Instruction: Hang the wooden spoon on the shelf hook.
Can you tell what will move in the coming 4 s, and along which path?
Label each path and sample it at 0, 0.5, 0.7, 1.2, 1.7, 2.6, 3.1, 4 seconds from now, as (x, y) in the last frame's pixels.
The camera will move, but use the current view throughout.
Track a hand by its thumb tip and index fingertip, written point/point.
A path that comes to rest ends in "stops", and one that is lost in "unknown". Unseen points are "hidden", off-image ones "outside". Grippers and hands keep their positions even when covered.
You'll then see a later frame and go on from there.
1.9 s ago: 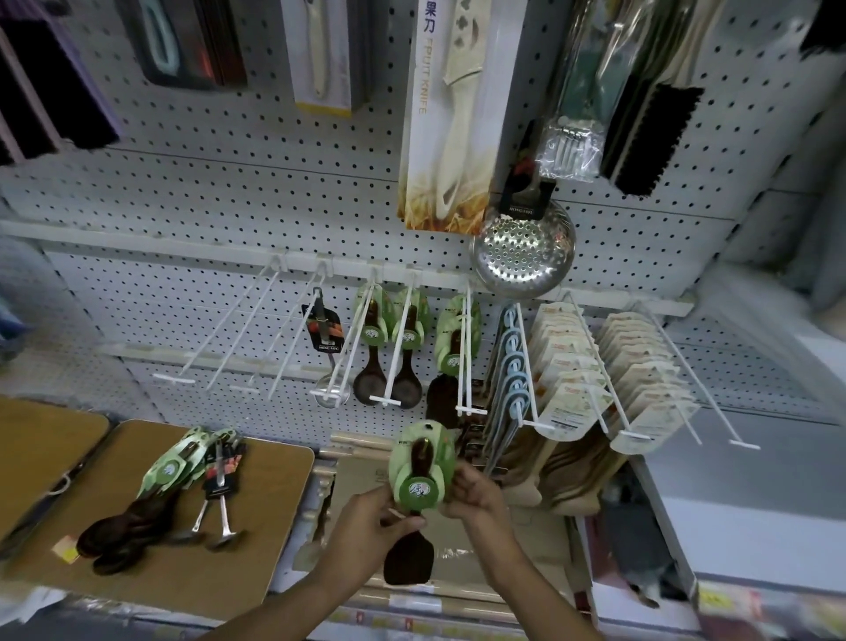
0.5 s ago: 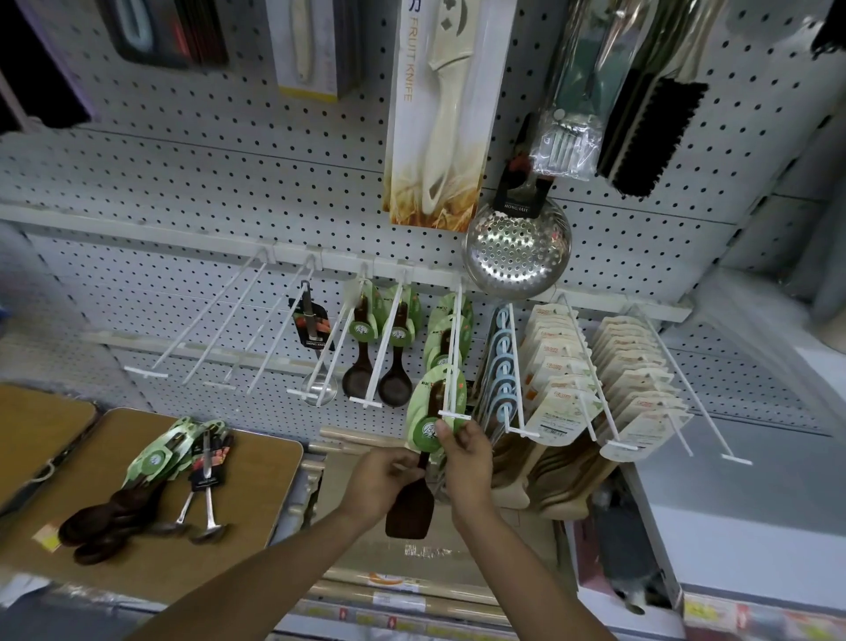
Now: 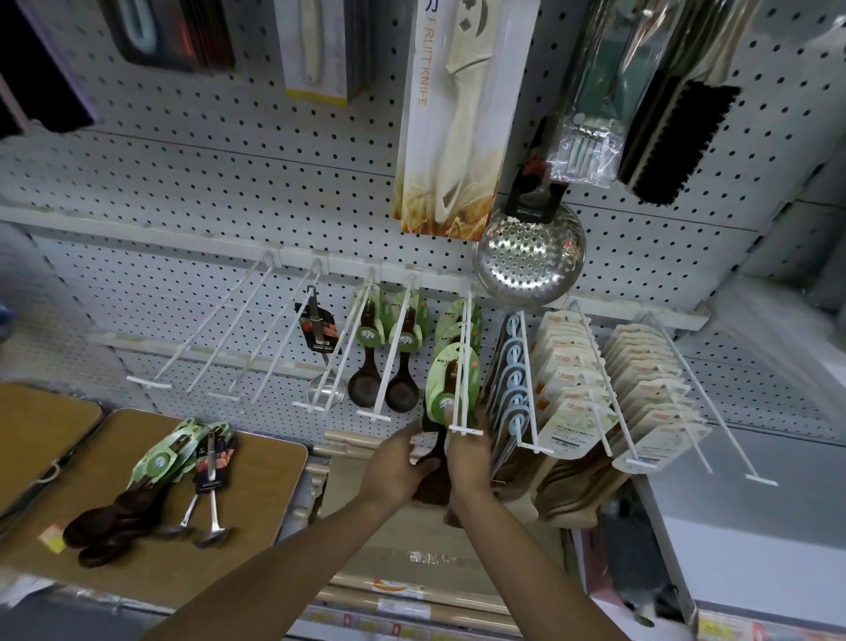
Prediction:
wooden spatula with green label: (443, 416) (448, 393) stops
wooden spoon with green label: hidden hidden hidden hidden hidden (136, 479) (141, 473) (96, 457)
wooden spoon with green label: hidden hidden hidden hidden hidden (112, 491) (121, 490) (39, 464)
left hand: (436, 459)/(428, 424) (350, 490)/(360, 464) (293, 497)/(306, 470) (96, 550)/(114, 489) outside (100, 497)/(118, 482) (115, 492)/(124, 481) (22, 467)/(27, 456)
right hand: (453, 411)/(459, 409) (410, 479)/(408, 452) (372, 485)/(362, 454) (164, 532)/(169, 482) outside (148, 481)/(151, 494) (150, 484)/(147, 488) (105, 484)/(104, 478)

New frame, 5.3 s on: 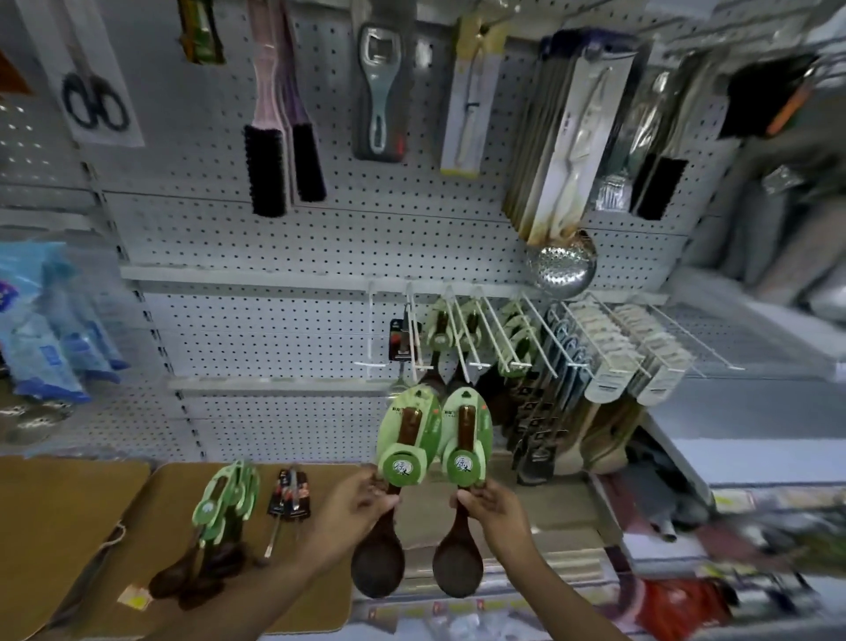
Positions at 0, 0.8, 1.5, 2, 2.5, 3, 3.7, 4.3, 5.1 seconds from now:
wooden spoon with green label: (461, 489) (502, 454) (482, 396) (468, 353) stops
wooden spoon with green label: (395, 492) (475, 467) (455, 466) (457, 465) (469, 460) (462, 460) (455, 433) (448, 394) (439, 362)
left hand: (397, 499)/(399, 479) (493, 471)/(480, 448) (459, 473)/(456, 451) (463, 470)/(461, 449) (473, 467)/(473, 445) (467, 468)/(461, 464) (450, 459)/(460, 443) (448, 413)/(449, 409) (403, 437)/(400, 415)
right hand: (458, 501)/(458, 497) (502, 461)/(507, 465) (485, 406)/(493, 405) (487, 410)/(484, 395) (476, 440)/(471, 425) (470, 435)/(467, 424) (463, 406)/(460, 399) (456, 367)/(459, 368) (434, 422)/(422, 405)

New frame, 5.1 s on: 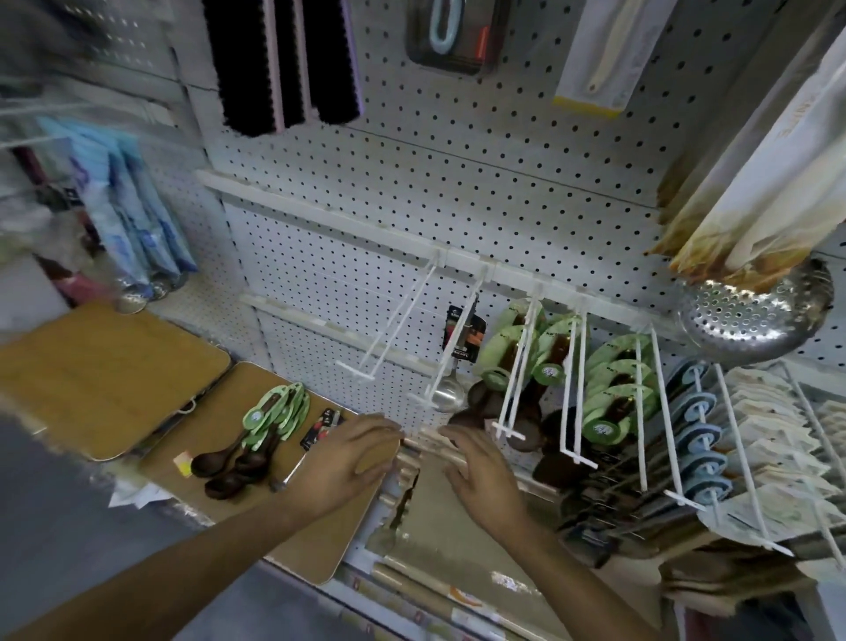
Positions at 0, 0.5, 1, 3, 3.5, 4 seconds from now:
wooden spoon with green label: hidden hidden (213, 426) hidden hidden (376, 541)
left hand: (393, 463)/(404, 432) (240, 486)/(252, 452) (183, 457)/(191, 443) unknown
right hand: (443, 459)/(440, 429) (302, 488)/(300, 451) (236, 458)/(245, 453) unknown

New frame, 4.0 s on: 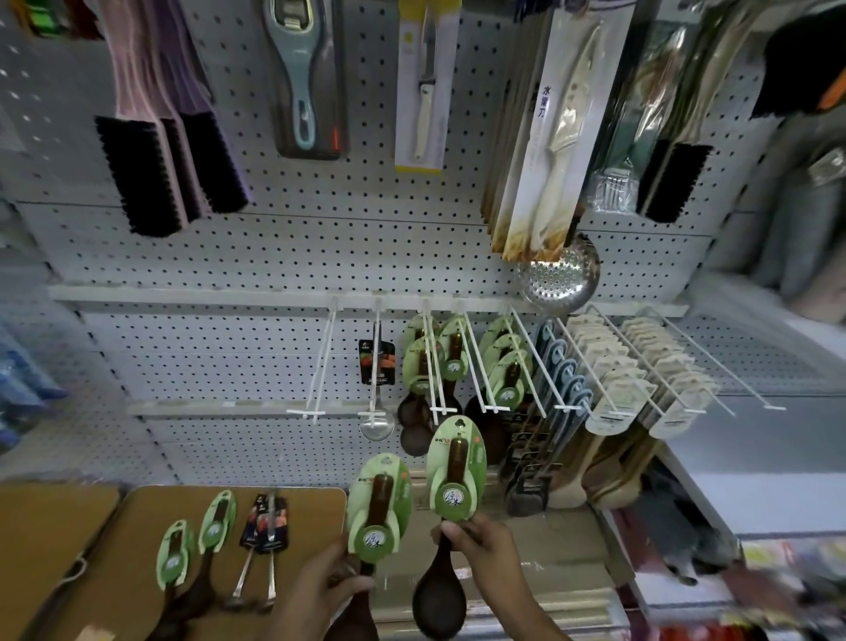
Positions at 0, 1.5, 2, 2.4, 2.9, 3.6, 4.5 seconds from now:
wooden spoon with green label: (449, 523) (469, 440) (457, 389) stops
wooden spoon with green label: (369, 562) (413, 564) (421, 543) (436, 544) (430, 532) (433, 491) (419, 406)
left hand: (371, 590)/(372, 545) (426, 578)/(416, 536) (429, 556)/(425, 522) (441, 566)/(435, 532) (437, 556)/(429, 554) (439, 503)/(438, 502) (401, 457)/(389, 433)
right hand: (442, 530)/(441, 530) (465, 445)/(461, 447) (460, 508)/(448, 473) (454, 514)/(442, 491) (436, 483)/(430, 472) (436, 444)/(432, 437) (433, 432)/(438, 418)

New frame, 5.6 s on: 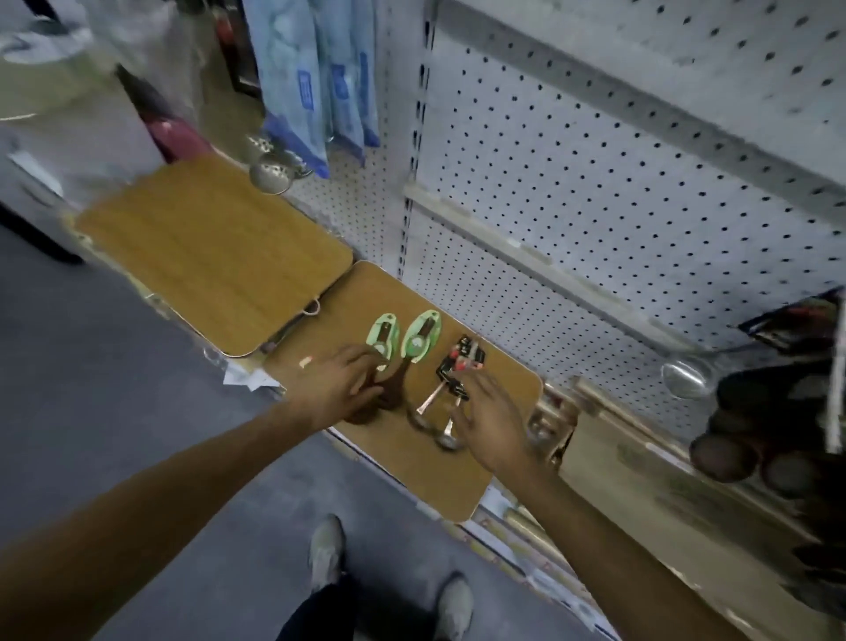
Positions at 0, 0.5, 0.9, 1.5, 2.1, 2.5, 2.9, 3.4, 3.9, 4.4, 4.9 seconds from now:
wooden spoon with green label: (406, 361) (404, 359) (402, 360) (444, 371) (739, 633) outside outside outside outside outside outside
wooden spoon with green label: (374, 365) (371, 367) (367, 369) (388, 378) (622, 530) (738, 609) outside (788, 637) (774, 629) (760, 618) outside
left hand: (382, 388)/(380, 365) (362, 374)/(357, 372) (364, 381)/(358, 381) (396, 405)/(374, 396) (649, 583)/(689, 538) outside/(805, 629) outside outside outside outside/(820, 635) outside
right hand: (449, 403)/(454, 373) (390, 367)/(402, 377) (392, 374)/(399, 381) (425, 396)/(456, 368) outside/(747, 610) outside outside outside outside outside outside

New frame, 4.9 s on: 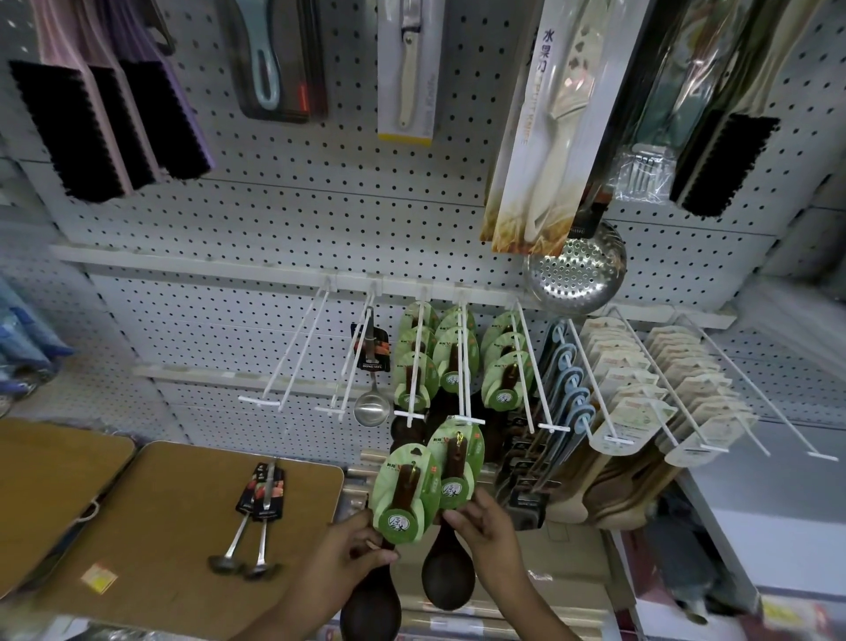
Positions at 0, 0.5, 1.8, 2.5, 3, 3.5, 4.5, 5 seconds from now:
wooden spoon with green label: (451, 510) (447, 509) (447, 396) stops
wooden spoon with green label: (390, 542) (390, 549) (394, 532) (395, 524) (400, 502) (403, 471) (407, 428) (407, 428)
left hand: (397, 562)/(399, 527) (397, 567)/(396, 534) (400, 548)/(392, 527) (405, 535)/(397, 511) (410, 517)/(402, 501) (413, 485)/(406, 470) (349, 455)/(374, 399) (411, 351)/(411, 342)
right hand: (447, 518)/(448, 494) (446, 514)/(444, 497) (428, 504)/(422, 472) (416, 465)/(413, 465) (420, 447)/(416, 451) (424, 419)/(429, 423) (479, 463)/(474, 425) (499, 392)/(491, 337)

